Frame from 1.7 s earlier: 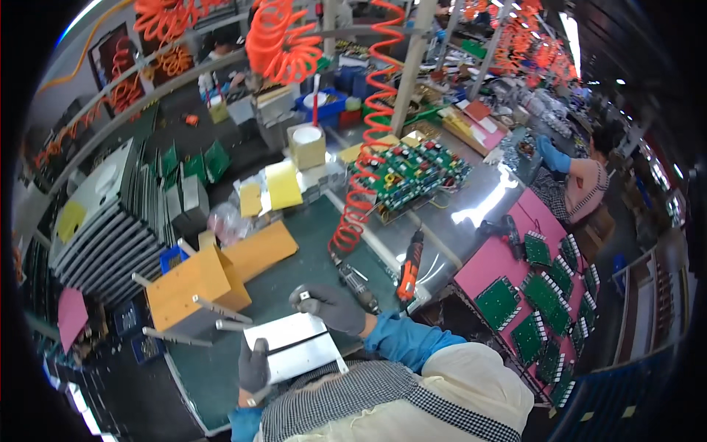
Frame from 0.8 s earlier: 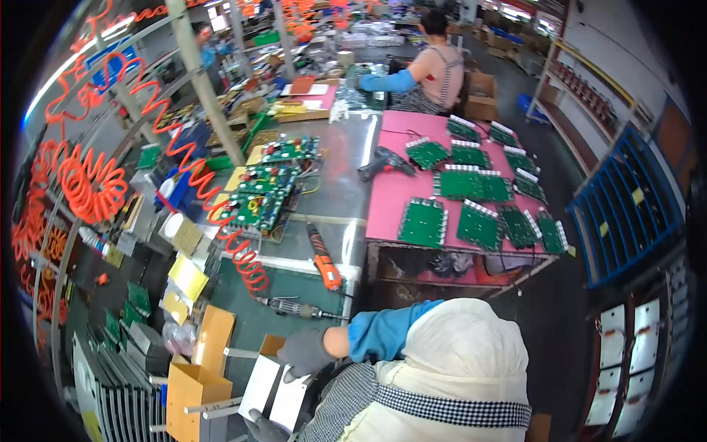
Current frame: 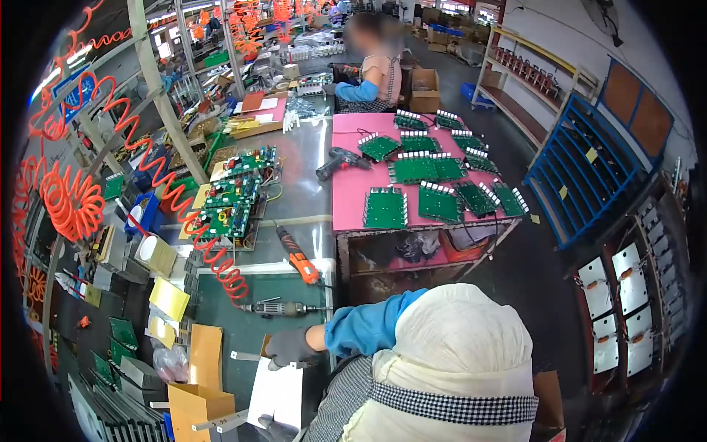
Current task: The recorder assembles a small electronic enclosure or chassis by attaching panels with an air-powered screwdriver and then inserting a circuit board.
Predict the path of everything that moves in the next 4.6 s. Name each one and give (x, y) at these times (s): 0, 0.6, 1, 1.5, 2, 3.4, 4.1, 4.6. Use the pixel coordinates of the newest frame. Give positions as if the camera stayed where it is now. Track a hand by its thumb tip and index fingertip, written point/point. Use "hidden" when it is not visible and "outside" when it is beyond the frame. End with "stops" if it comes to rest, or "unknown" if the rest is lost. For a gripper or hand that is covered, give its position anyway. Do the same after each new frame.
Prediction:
aluminium chassis with white posts: (276, 396) (279, 389) (279, 385) stops
orange insulating panel: (205, 356) (205, 356) (205, 356) (205, 356) (205, 356) (205, 356) (206, 361) (187, 313)
left hand: (258, 414)/(254, 413) (272, 416)/(268, 415) (271, 412)/(267, 410) (270, 407)/(268, 401) (263, 404)/(263, 403) (269, 408)/(274, 409) stops
right hand: (274, 370)/(281, 358) (268, 366)/(268, 354) (268, 361)/(262, 348) (267, 355)/(262, 343) (262, 352)/(259, 345) (261, 354)/(251, 350) (221, 346)/(202, 346) (191, 279)/(185, 280)

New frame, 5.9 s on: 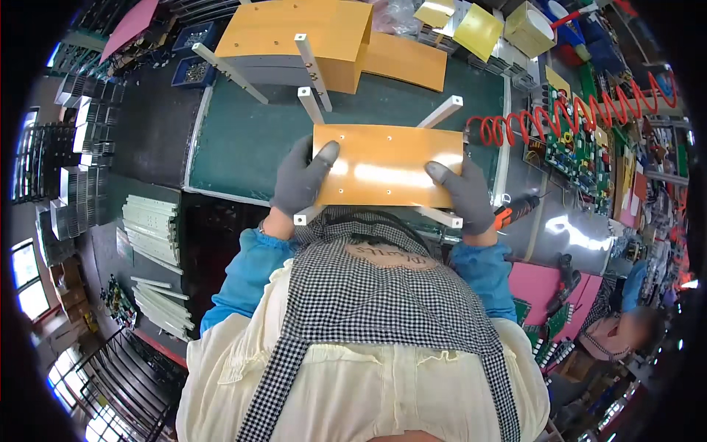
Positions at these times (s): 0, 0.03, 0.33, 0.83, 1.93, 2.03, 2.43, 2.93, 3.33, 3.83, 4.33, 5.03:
aluminium chassis with white posts: (370, 171) (371, 172) (369, 172) (371, 171) (378, 166) (378, 168) (365, 168) (347, 168) (363, 168) (368, 164) stops
orange insulating panel: (388, 166) (387, 165) (386, 166) (387, 164) (388, 165) (386, 164) (367, 161) (360, 154) (382, 165) (389, 165) stops
left hand: (331, 149)/(325, 141) (331, 148)/(324, 142) (331, 145)/(325, 134) (328, 144)/(331, 133) (339, 149)/(328, 134) (340, 150)/(327, 135) (344, 153)/(325, 137) (277, 123)/(276, 114) (215, 72)/(217, 63) (218, 76)/(221, 65) (218, 86)/(219, 77) (207, 76)/(210, 70)
right hand: (433, 168)/(431, 154) (434, 167)/(430, 153) (436, 165)/(430, 148) (433, 166)/(429, 149) (494, 164)/(501, 141) (524, 216)/(532, 176) (357, 184)/(353, 170) (361, 175)/(362, 165) (355, 182)/(357, 170) (350, 173)/(355, 166) stops

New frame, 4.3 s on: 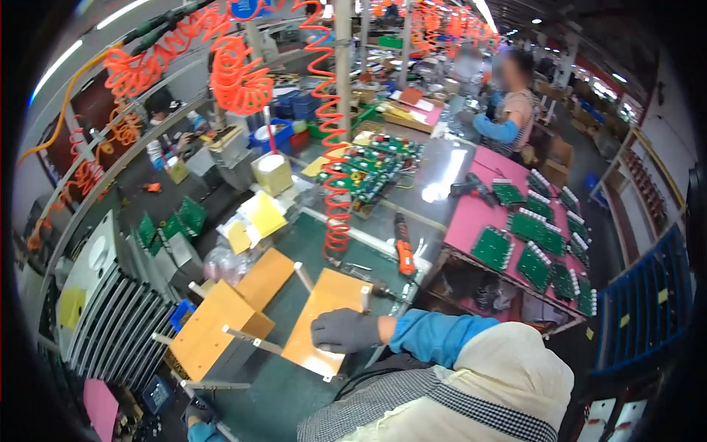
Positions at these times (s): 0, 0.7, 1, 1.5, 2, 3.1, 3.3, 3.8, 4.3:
silver pneumatic screwdriver: (370, 284) (370, 284) (370, 284) (370, 284) (370, 284) (370, 284) (370, 284) (355, 273) (359, 201)
left hand: (210, 411)/(203, 406) (196, 412)/(192, 407) (192, 409)/(190, 409) (185, 417)/(179, 418) (205, 420)/(203, 418) (293, 340)/(292, 332) (299, 338)/(300, 332) (304, 336)/(302, 330) (296, 332)/(305, 329)

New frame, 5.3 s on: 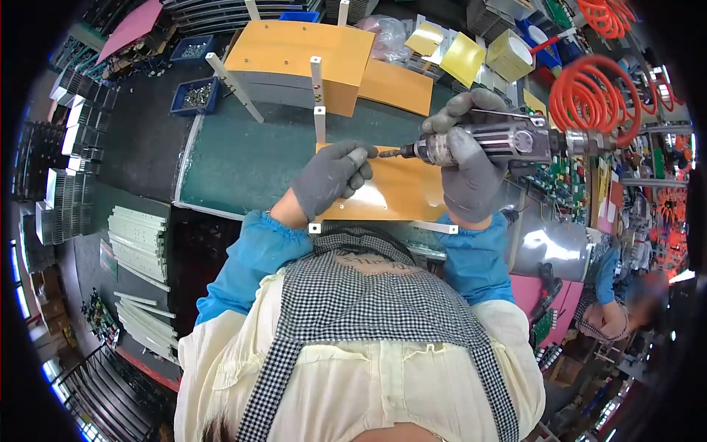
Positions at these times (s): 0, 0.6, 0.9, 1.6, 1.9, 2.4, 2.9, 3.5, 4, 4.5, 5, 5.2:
aluminium chassis with white posts: (373, 188) (372, 188) (375, 189) (377, 194) (375, 194) (369, 196) (371, 188) (357, 190) (347, 192) (333, 192) stops
orange insulating panel: (389, 183) (388, 183) (389, 184) (391, 186) (391, 186) (384, 187) (381, 182) (359, 182) (334, 185) (317, 195) stops
silver pneumatic screwdriver: (492, 145) (457, 123) (443, 125) (437, 110) (490, 132) (466, 120) (505, 206) (407, 204) (372, 199) (439, 219) (404, 167) (385, 182)
left hand: (363, 149)/(375, 158) (348, 148)/(363, 142) (343, 148)/(359, 140) (340, 147)/(356, 132) (343, 146)/(357, 137) (339, 133)/(358, 150) (326, 182)/(316, 166) (329, 180)/(323, 161) (329, 182)/(324, 160) (293, 171)/(303, 156) (289, 151)/(306, 156) (299, 149)/(317, 152)
right hand: (453, 136)/(474, 93) (399, 138)/(412, 93) (390, 136)/(403, 90) (395, 121)/(408, 76) (441, 112)/(458, 48) (443, 104)/(459, 58) (489, 193)/(524, 116) (361, 195)/(383, 141) (333, 200)/(344, 151) (407, 194)/(465, 118) (387, 152)/(430, 92) (361, 162)/(413, 104)

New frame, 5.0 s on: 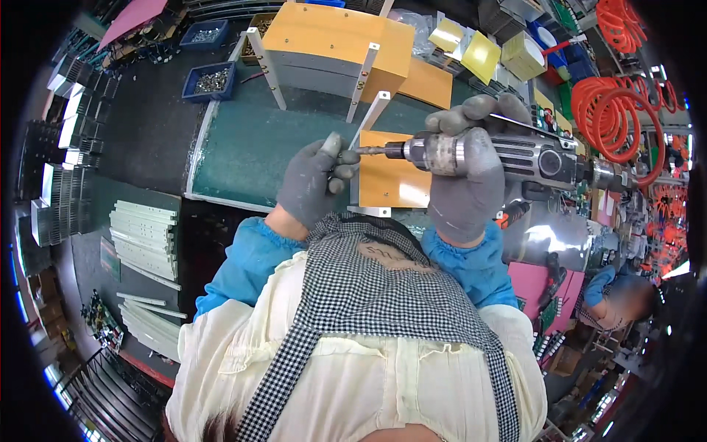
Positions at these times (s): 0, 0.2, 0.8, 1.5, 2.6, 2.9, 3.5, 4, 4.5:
orange insulating panel: (407, 175) (407, 175) (407, 175) (411, 172) (421, 177) (421, 177) (420, 174) (420, 172) (418, 169)
silver pneumatic screwdriver: (503, 157) (490, 169) (492, 166) (469, 112) (536, 177) (538, 182) (533, 174) (527, 205) (517, 195)
left hand: (334, 137)/(347, 143) (347, 135)/(361, 139) (344, 139)/(358, 140) (366, 157)/(360, 153) (361, 143)/(375, 139) (375, 146)/(385, 146) (403, 185)/(396, 171) (417, 195)/(416, 189) (417, 190)/(417, 186)
right hand: (471, 143)/(507, 94) (447, 150)/(497, 103) (454, 140)/(500, 100) (412, 106)/(441, 72) (519, 157)/(557, 116) (523, 160)/(558, 123) (509, 155)/(538, 118) (492, 182)/(521, 154) (471, 174)/(502, 151)

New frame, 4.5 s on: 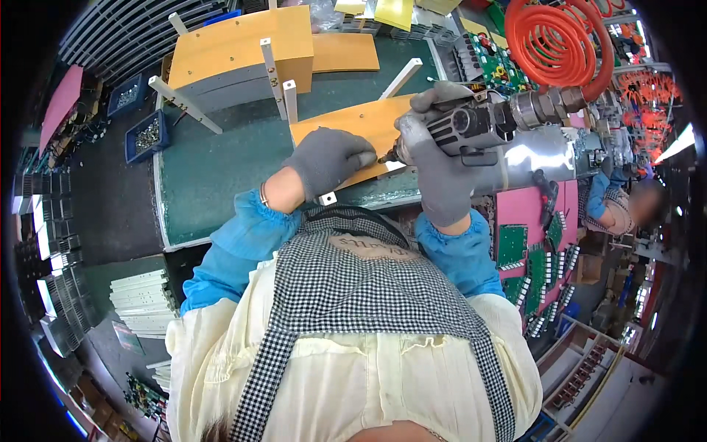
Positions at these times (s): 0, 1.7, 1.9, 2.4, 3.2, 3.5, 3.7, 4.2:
aluminium chassis with white posts: (351, 148) (341, 163) (343, 164) (385, 99) (368, 125) (361, 126) (309, 130) (331, 129)
orange insulating panel: (360, 138) (353, 154) (354, 154) (400, 122) (435, 144) (410, 151) (369, 123) (392, 119)
silver pneumatic screwdriver: (462, 127) (434, 135) (449, 140) stops
left hand: (367, 160)/(366, 155) (308, 159)/(317, 161) (324, 187)/(329, 176) (327, 64)/(341, 73) (294, 129)/(301, 119) (266, 140)/(266, 117) (247, 137)/(246, 114) (278, 124)/(273, 108)
right hand: (406, 124)/(430, 88) (416, 118)/(388, 117) (390, 131)/(372, 133) (435, 113)/(424, 94) (420, 140)/(414, 131) (424, 138)/(420, 126) (474, 138)/(486, 122) (463, 198)/(464, 190)

